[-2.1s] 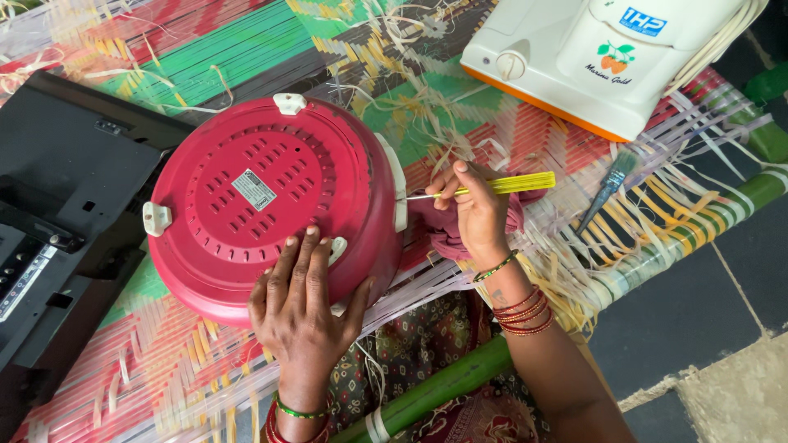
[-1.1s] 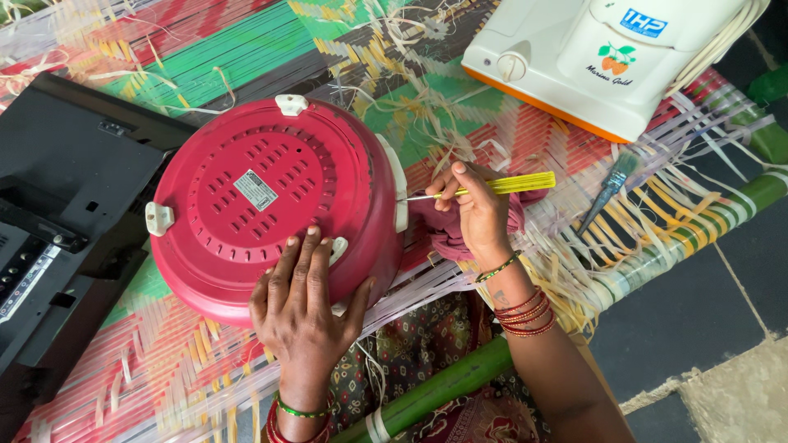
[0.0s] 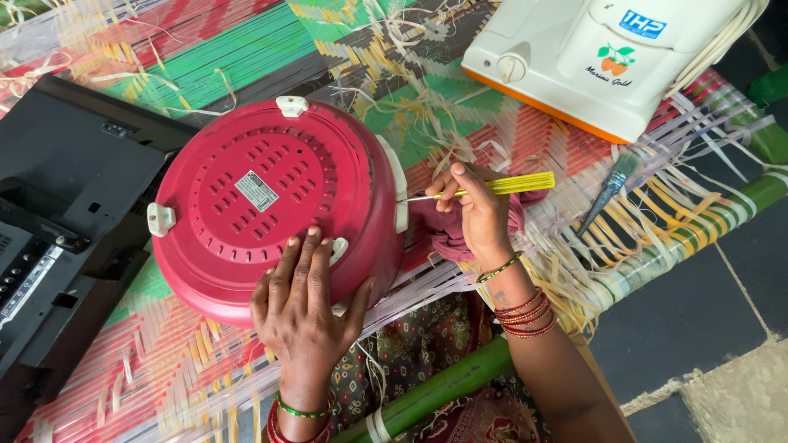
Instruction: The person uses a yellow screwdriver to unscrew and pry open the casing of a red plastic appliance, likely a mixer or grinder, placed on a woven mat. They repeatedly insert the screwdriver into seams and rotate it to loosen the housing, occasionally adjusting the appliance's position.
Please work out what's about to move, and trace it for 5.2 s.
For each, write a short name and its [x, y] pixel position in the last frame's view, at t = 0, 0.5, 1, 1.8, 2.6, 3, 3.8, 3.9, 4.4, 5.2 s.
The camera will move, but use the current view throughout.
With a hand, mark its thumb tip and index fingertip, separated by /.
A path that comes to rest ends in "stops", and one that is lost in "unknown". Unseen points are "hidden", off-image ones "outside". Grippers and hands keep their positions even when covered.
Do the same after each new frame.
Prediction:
red round rice cooker: [275, 208] [274, 210] [279, 225] [333, 217] [311, 228] [285, 236] [263, 253] [257, 251] [264, 250] [261, 238]
yellow screwdriver: [483, 188] [484, 189] [488, 174] [375, 81] [422, 161] [451, 212] [484, 192] [501, 189] [435, 298] [432, 245]
left hand: [363, 273]/[325, 241] [362, 273]/[323, 241] [375, 285]/[331, 245] [296, 297]/[225, 269] [185, 313]/[186, 278] [86, 240]/[150, 198] [179, 277]/[139, 242] [170, 286]/[133, 252] [170, 294]/[133, 261] [169, 290]/[135, 247]
right hand: [461, 166]/[447, 192] [458, 167]/[455, 201] [463, 157]/[456, 169] [371, 103]/[379, 113] [422, 170]/[413, 176] [425, 212]/[415, 201] [475, 176]/[463, 182] [519, 165]/[503, 179] [504, 294]/[478, 303] [474, 211]/[459, 261]

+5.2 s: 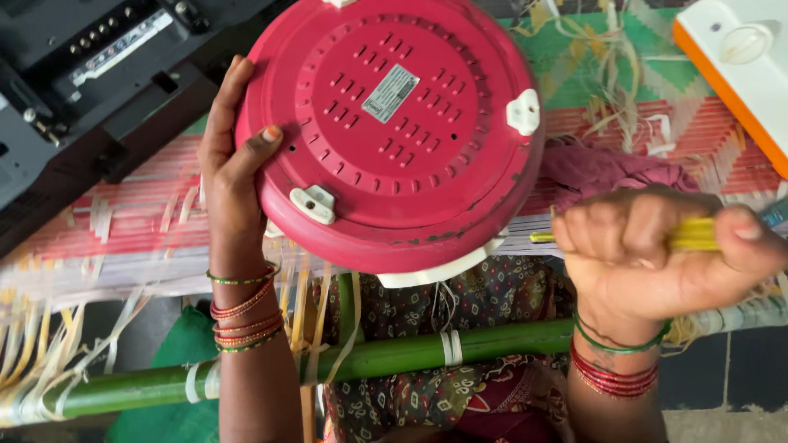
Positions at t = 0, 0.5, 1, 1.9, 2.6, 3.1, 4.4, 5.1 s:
yellow screwdriver: [634, 236] [604, 240] [603, 245] [603, 242] [601, 253] [576, 256] [600, 326] [580, 303]
left hand: [268, 137]/[241, 62] [263, 123]/[237, 48] [260, 121]/[238, 46] [258, 122]/[236, 46] [258, 121]/[236, 44] [258, 122]/[235, 47] [266, 130]/[242, 57] [268, 133]/[244, 60]
right hand: [762, 231]/[654, 269] [686, 222]/[632, 261] [704, 216]/[630, 255] [681, 238]/[617, 267] [692, 266]/[613, 282] [611, 268]/[571, 286] [689, 359]/[614, 344] [661, 330]/[598, 326]

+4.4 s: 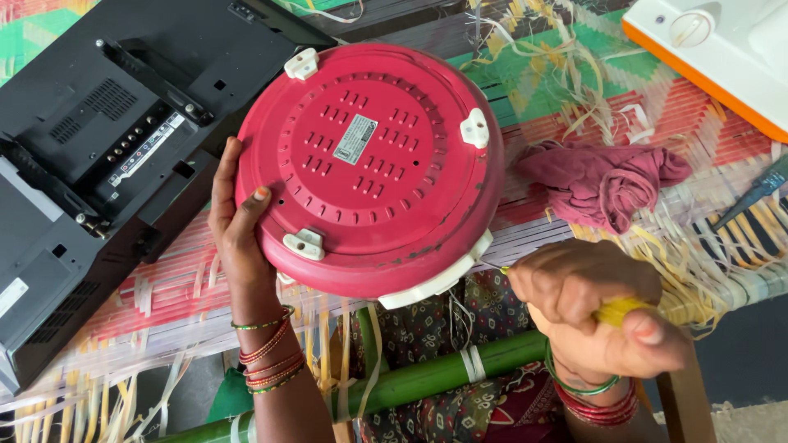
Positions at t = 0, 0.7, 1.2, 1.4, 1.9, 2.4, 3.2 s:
yellow screwdriver: [576, 295] [562, 281] [568, 273] [576, 268] [582, 231] [615, 149] [599, 135]
right hand: [650, 305]/[598, 311] [632, 287]/[587, 299] [622, 290]/[579, 295] [630, 282]/[591, 290] [626, 228]/[584, 250] [710, 128]/[621, 183] [574, 127]/[572, 160]

